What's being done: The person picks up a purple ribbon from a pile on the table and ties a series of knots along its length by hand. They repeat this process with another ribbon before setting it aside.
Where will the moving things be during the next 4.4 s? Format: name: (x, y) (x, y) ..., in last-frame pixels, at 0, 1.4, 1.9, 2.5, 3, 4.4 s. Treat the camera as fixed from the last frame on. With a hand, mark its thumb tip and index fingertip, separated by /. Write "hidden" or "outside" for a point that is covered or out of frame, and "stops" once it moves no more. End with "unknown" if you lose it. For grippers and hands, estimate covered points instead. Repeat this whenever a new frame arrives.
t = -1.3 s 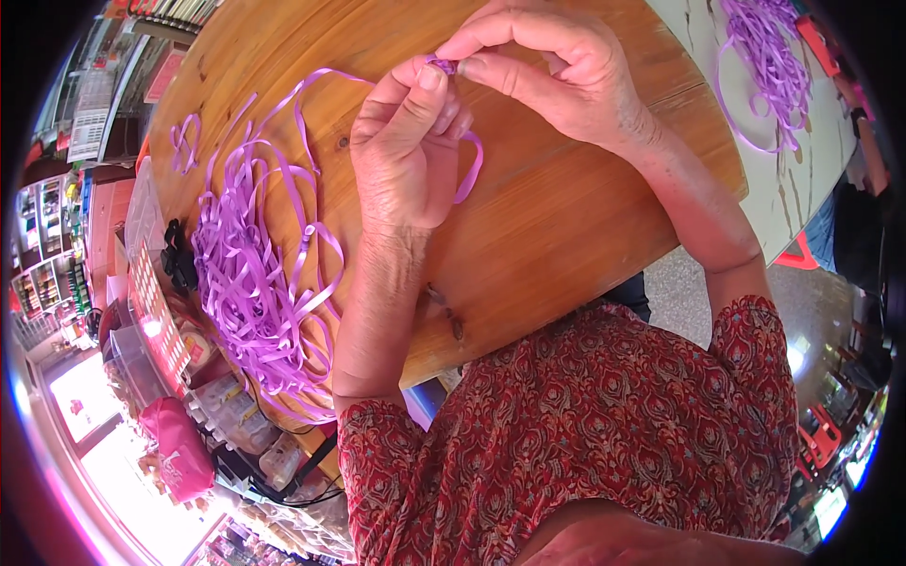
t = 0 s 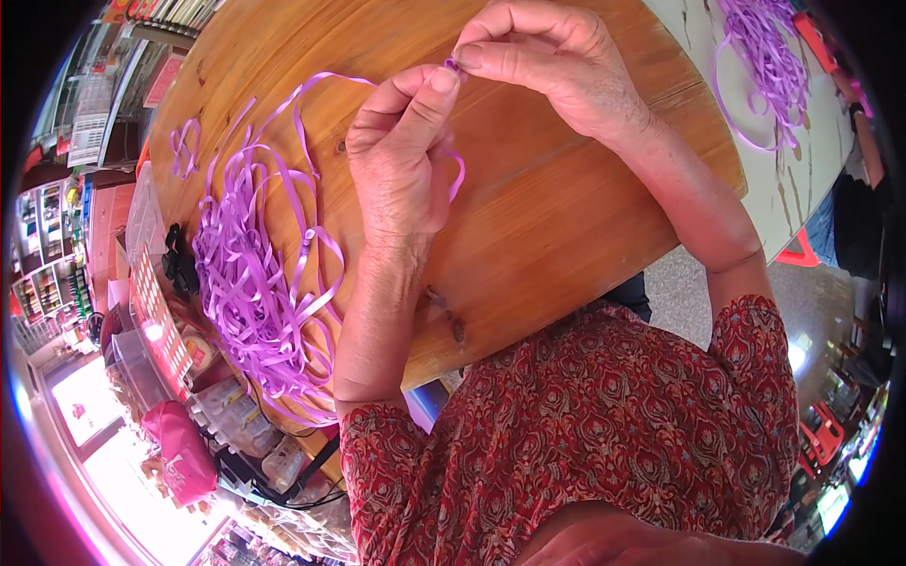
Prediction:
purple ribbon with clasp: (452, 67) (407, 108) (395, 97) (395, 103) (428, 136) (439, 149)
left hand: (438, 80)/(439, 71) (448, 80)/(448, 82) (427, 77)/(428, 75) (427, 75)/(427, 62) (342, 96)/(341, 74) (383, 178)/(387, 169)
right hand: (474, 59)/(463, 56) (491, 75)/(483, 66) (493, 51)/(466, 20) (479, 59)/(472, 52) (493, 19)/outside (500, 144)/(524, 136)

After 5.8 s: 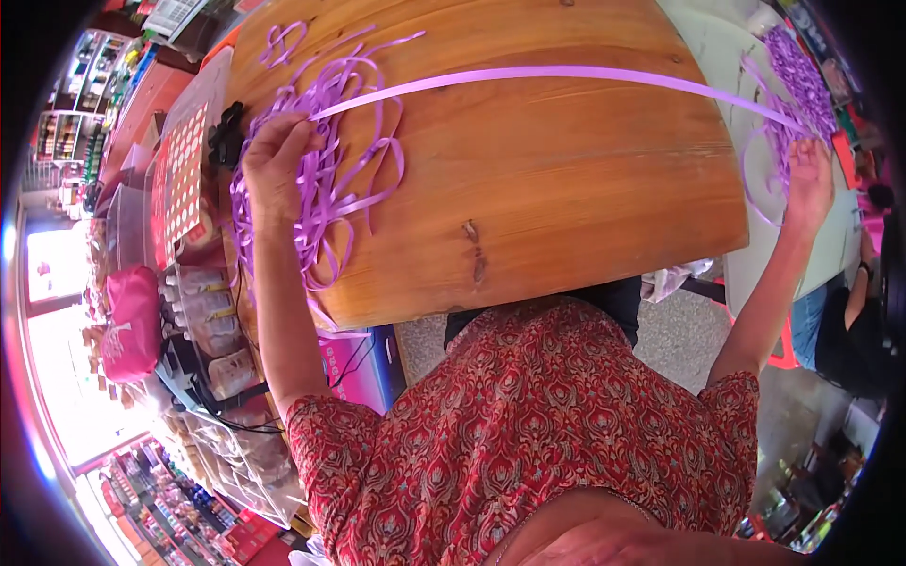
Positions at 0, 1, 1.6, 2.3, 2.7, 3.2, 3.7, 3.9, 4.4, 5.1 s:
purple ribbon with clasp: (552, 71) (530, 105) (509, 110) (518, 120) (519, 127) (512, 118) (504, 122) stops
left hand: (303, 127)/(304, 118) (476, 102)/(470, 68) (496, 134)/(485, 75) (506, 134)/(512, 117) (507, 140)/(515, 134) (505, 133)/(511, 122) (496, 132)/(495, 115) stops
right hand: (817, 147)/(813, 135) (592, 89)/(575, 60) (530, 106)/(505, 75) (524, 126)/(510, 97) (526, 139)/(514, 108) (527, 128)/(514, 100) (532, 116)/(521, 79) (540, 134)/(539, 115) (533, 125)/(525, 104) (528, 132)/(521, 105)

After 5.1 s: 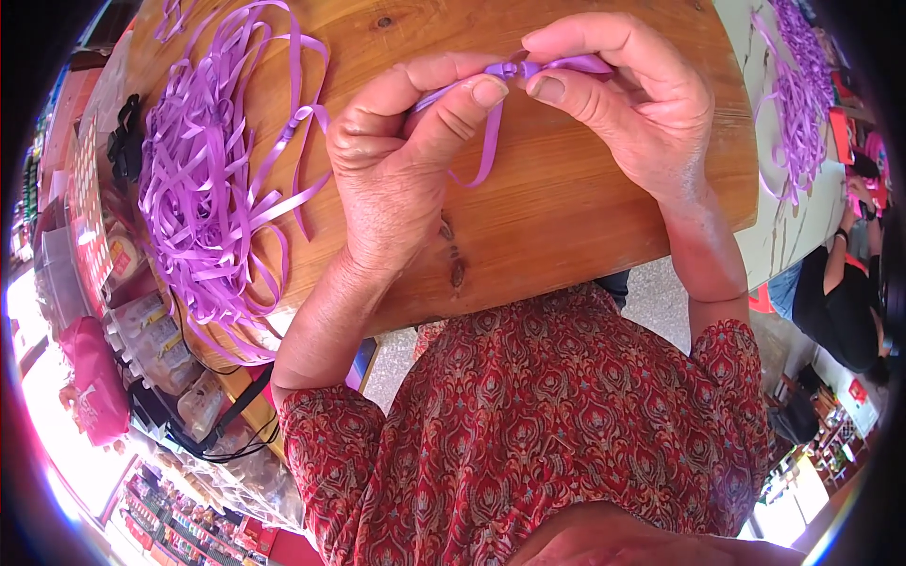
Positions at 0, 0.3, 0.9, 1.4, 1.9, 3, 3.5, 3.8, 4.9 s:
purple ribbon with clasp: (505, 71) (518, 72) (520, 85) (528, 80) (528, 81) (529, 109) (534, 98) (533, 101) (533, 91)
left hand: (489, 93)/(483, 62) (499, 94)/(494, 62) (505, 102)/(503, 80) (496, 100)/(505, 77) (511, 96)/(515, 65) (527, 131)/(523, 106) (522, 121)/(527, 110) (520, 116)/(526, 120) (517, 103)/(530, 107)
right hand: (553, 100)/(547, 54) (536, 87)/(531, 54) (554, 92)/(550, 67) (544, 100)/(541, 54) (561, 99)/(552, 53) (578, 113)/(549, 83) (570, 111)/(558, 54) (565, 111)/(550, 81) (548, 119)/(531, 67)

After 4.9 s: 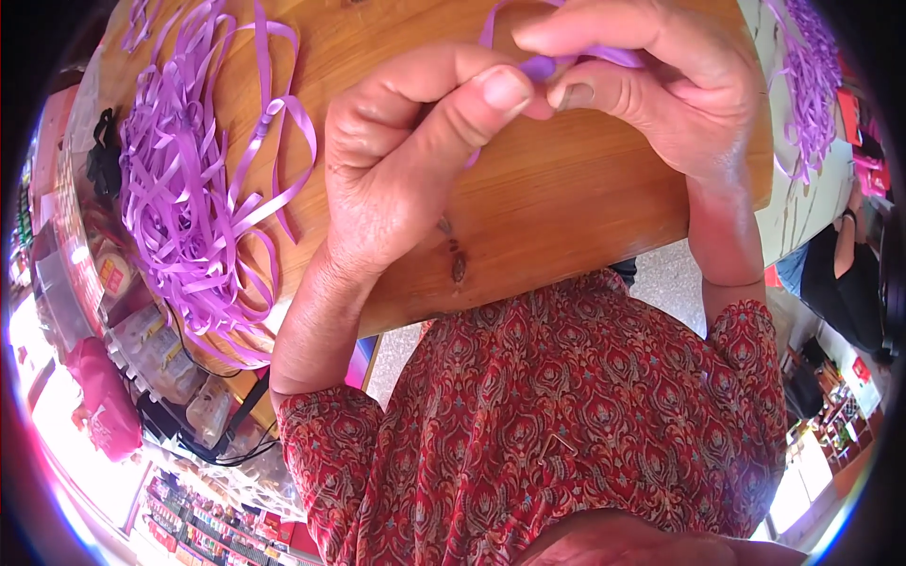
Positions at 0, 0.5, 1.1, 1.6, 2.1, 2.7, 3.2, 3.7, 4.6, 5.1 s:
purple ribbon with clasp: (539, 67) (492, 33) (501, 97) hidden hidden hidden hidden hidden hidden hidden
purple ribbon with clasp: (262, 127) (262, 127) hidden hidden hidden (202, 194) (188, 172) (239, 103) outside (443, 30)
left hand: (520, 82)/(535, 85) (411, 19)/(492, 66) (418, 62)/(454, 86) (371, 28)/(371, 11) (445, 43)/(446, 28) (572, 184)/(545, 164) (582, 171)/(572, 144) (593, 145)/(602, 123) (583, 124)/(555, 115) (460, 10)/outside
right hand: (559, 101)/(537, 38) (629, 45)/(625, 12) (486, 97)/(491, 61) (808, 59)/(816, 48) unknown

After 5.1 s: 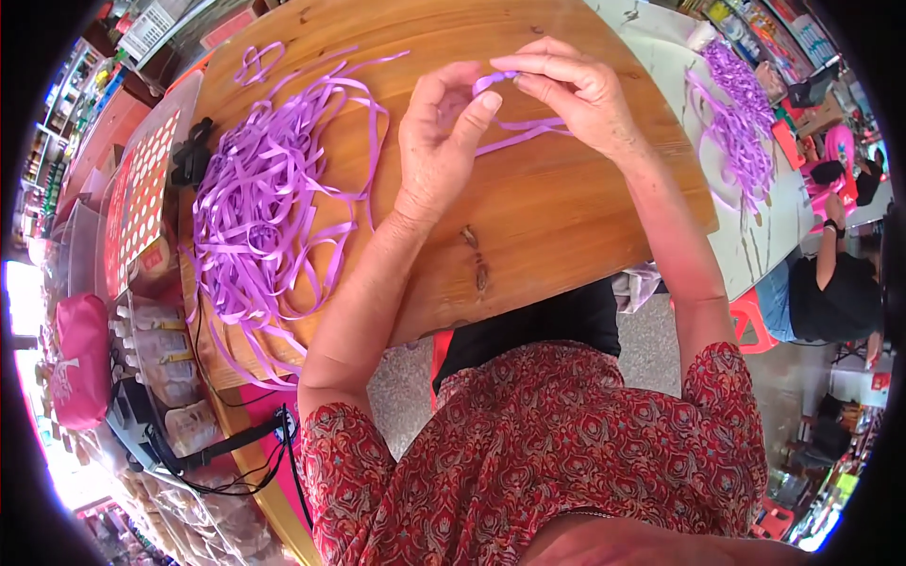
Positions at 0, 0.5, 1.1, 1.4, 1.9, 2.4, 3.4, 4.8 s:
purple ribbon with clasp: (495, 81) (479, 56) (497, 96) (535, 97) (493, 117) (426, 155) (409, 159) (421, 159)
left hand: (493, 94)/(479, 70) (416, 78)/(413, 82) (485, 97)/(476, 61) (523, 99)/(529, 101) (467, 96)/(459, 86) (527, 106)/(526, 112) (519, 108)/(515, 116) (523, 108)/(522, 99)
right hand: (523, 82)/(500, 64) (569, 48)/(557, 33) (553, 91)/(534, 75) (564, 98)/(547, 70) (559, 90)/(545, 80) (568, 98)/(553, 83) (554, 127)/(545, 110) (551, 107)/(535, 90)

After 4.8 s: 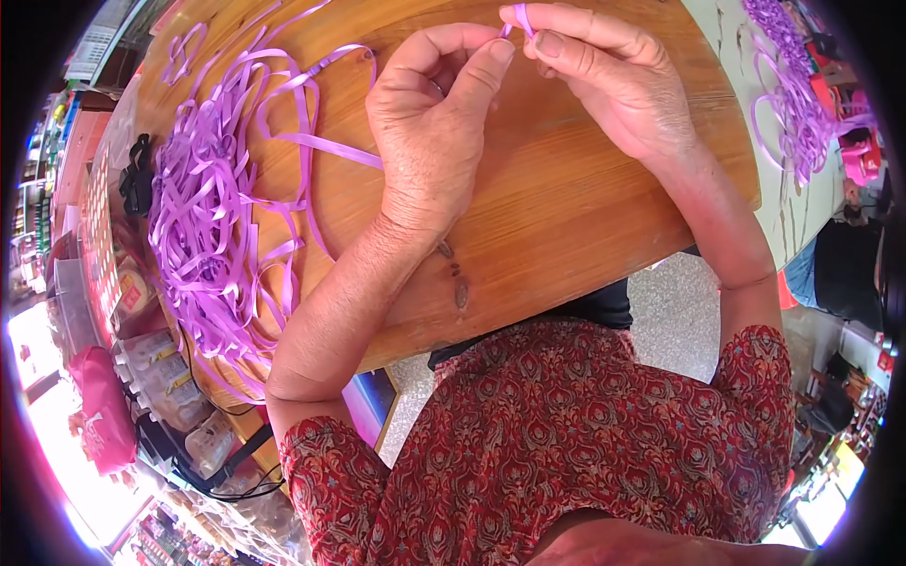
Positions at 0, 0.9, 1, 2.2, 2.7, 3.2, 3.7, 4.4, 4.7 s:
purple ribbon with clasp: (354, 154) (353, 151) (357, 148) (358, 140) (358, 141) (365, 133) (364, 131) (366, 133) (358, 137)
left hand: (502, 51)/(501, 37) (501, 58)/(510, 51) (505, 59)/(512, 52) (515, 73)/(511, 62) (503, 65)/(511, 50) (503, 64)/(506, 48) (509, 78)/(511, 56) (529, 87)/(528, 59) (525, 82)/(522, 60)
right hand: (548, 48)/(521, 21) (532, 74)/(515, 48) (534, 74)/(518, 49) (556, 74)/(555, 54) (550, 45)/(528, 54) (567, 52)/(560, 36) (568, 65)/(559, 46) (576, 86)/(570, 75) (560, 57)/(552, 55)

